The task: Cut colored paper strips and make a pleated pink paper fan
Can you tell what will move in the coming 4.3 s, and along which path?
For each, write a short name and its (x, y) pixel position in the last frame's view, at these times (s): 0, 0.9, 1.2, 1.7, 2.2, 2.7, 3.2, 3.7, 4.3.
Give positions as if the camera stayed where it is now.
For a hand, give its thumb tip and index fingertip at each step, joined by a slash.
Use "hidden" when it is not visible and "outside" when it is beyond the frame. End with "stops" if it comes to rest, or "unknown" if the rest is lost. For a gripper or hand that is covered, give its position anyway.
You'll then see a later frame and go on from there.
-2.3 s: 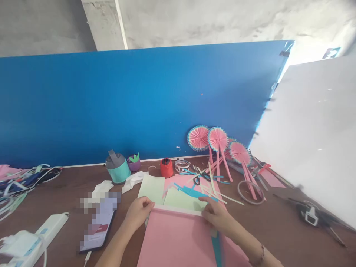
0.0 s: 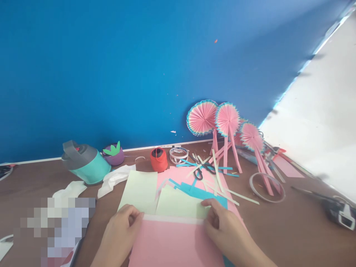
pink paper sheet: (174, 246) (174, 248) (174, 254) (175, 263) (175, 266) (178, 264) outside (194, 264) (220, 256)
white double-sided tape strip: (174, 219) (173, 219) (174, 219) (173, 220) (171, 222) (173, 214) (179, 214) (181, 210) (216, 206)
left hand: (140, 214)/(136, 225) (139, 215)/(135, 225) (138, 214)/(135, 219) (141, 224)/(145, 216) (145, 232)/(145, 225) (147, 220)/(146, 219) (147, 218)/(148, 233) (152, 224)/(144, 235) (177, 221)/(175, 230)
right hand: (211, 224)/(202, 208) (212, 224)/(202, 208) (215, 221)/(205, 208) (213, 224)/(205, 219) (213, 226)/(206, 225) (208, 229)/(200, 218) (215, 208)/(215, 216) (221, 200)/(223, 211) (184, 219)/(178, 223)

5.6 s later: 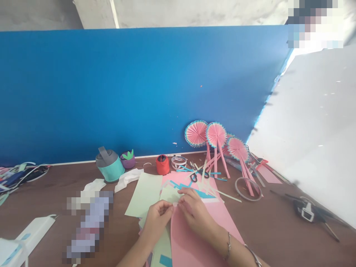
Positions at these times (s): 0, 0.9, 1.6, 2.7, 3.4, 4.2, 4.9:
right hand: (183, 204)/(180, 207) (183, 207)/(178, 212) (183, 208)/(178, 213) (182, 208)/(177, 214) (182, 209)/(178, 215) (181, 211)/(178, 214) (182, 208)/(177, 211)

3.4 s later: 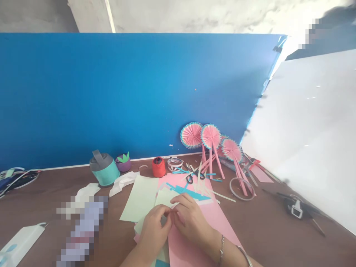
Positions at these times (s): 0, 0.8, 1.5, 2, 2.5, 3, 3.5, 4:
pink paper sheet: (195, 243) (196, 239) (194, 242) (194, 243) (195, 244) (195, 245) (195, 224) (192, 237)
white double-sided tape strip: (202, 202) (204, 202) (204, 202) (204, 202) (204, 202) (204, 202) (197, 185) (259, 175)
left hand: (169, 213)/(173, 219) (168, 214)/(173, 217) (168, 212)/(172, 216) (168, 214)/(172, 218) (169, 214)/(173, 218) (170, 213)/(174, 218) (161, 203)/(162, 208) (154, 209)/(155, 216)
right hand: (178, 211)/(173, 217) (177, 213)/(173, 216) (178, 210)/(173, 213) (177, 211)/(173, 215) (178, 212)/(173, 217) (177, 211)/(174, 215) (208, 180)/(208, 183) (256, 174)/(253, 173)

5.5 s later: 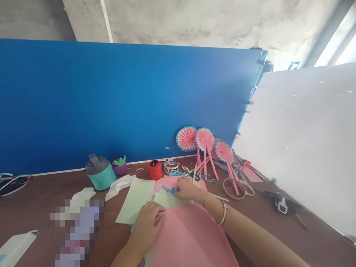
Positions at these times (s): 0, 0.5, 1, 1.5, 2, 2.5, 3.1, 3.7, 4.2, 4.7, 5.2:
blue paper strip: (171, 191) (173, 204) (171, 206) (168, 208) (168, 208) (169, 209) (168, 209) (168, 209) (168, 209) (169, 209) (172, 208)
left hand: (161, 216)/(165, 217) (151, 196)/(156, 197) (154, 202)/(151, 211) (156, 203)/(152, 212) (152, 207)/(151, 215) (153, 208)/(151, 216) (152, 208)/(151, 216) (152, 208)/(151, 216) (152, 209)/(151, 216) (152, 208)/(149, 215) (152, 209)/(148, 214)
right hand: (178, 194)/(178, 195) (176, 204)/(175, 205) (181, 206)/(176, 208) (179, 208)/(174, 210) (181, 206)/(176, 204) (183, 207)/(176, 203) (183, 207)/(176, 203) (183, 207)/(176, 204) (183, 207)/(176, 204) (185, 206)/(181, 203) (195, 202)/(198, 203)

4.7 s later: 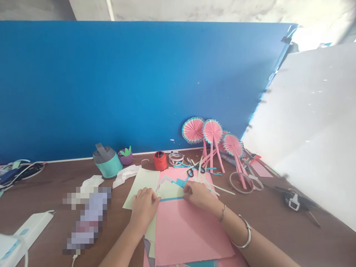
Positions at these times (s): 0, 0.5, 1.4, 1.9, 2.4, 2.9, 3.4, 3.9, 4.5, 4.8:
pink paper sheet: (189, 228) (189, 228) (183, 228) (184, 232) (184, 233) (182, 235) (182, 237) stops
blue paper strip: (174, 199) (177, 198) (168, 203) (166, 203) (166, 203) (161, 206) (157, 209) stops
blue paper strip: hidden hidden hidden (227, 180) (205, 184) (192, 201) (187, 204) stops
left hand: (157, 197)/(154, 203) (157, 198)/(153, 202) (192, 233)/(192, 206) (188, 236)/(194, 213) (190, 238)/(194, 214) (185, 221)/(192, 213) (185, 222)/(191, 214) (183, 218)/(190, 214) stops
right hand: (189, 197)/(186, 194) (200, 194)/(203, 195) (217, 167)/(215, 170) (227, 165)/(231, 169) (208, 178)/(213, 187) (198, 202)/(194, 202) (196, 202)/(190, 204) stops

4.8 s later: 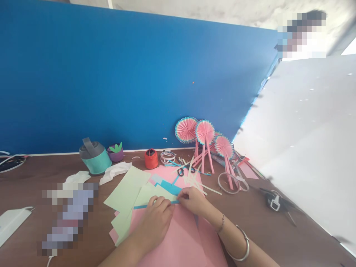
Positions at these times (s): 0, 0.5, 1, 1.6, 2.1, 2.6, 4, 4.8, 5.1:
pink paper sheet: (166, 237) (167, 237) (167, 238) (167, 238) (166, 237) (167, 237) (164, 220) (165, 221) (163, 218)
blue paper strip: (143, 207) (143, 206) (144, 206) (144, 207) (144, 208) (144, 205) (134, 201) (132, 204) (130, 204)
blue paper strip: (175, 202) (176, 202) (177, 202) (180, 201) (181, 200) (180, 199) (175, 192) (176, 192) (173, 190)
left hand: (169, 214)/(177, 211) (172, 214)/(177, 208) (173, 214)/(178, 207) (171, 214)/(175, 206) (170, 215)/(176, 206) (169, 216)/(175, 205) (165, 195)/(167, 199) (165, 196)/(169, 200) (163, 194)/(165, 196)
right hand: (183, 201)/(177, 202) (183, 201)/(177, 202) (187, 200)/(182, 202) (192, 201)/(188, 202) (190, 197)/(194, 203) (190, 200)/(192, 203) (188, 193)/(182, 194) (185, 189)/(183, 192) (202, 171)/(197, 174)

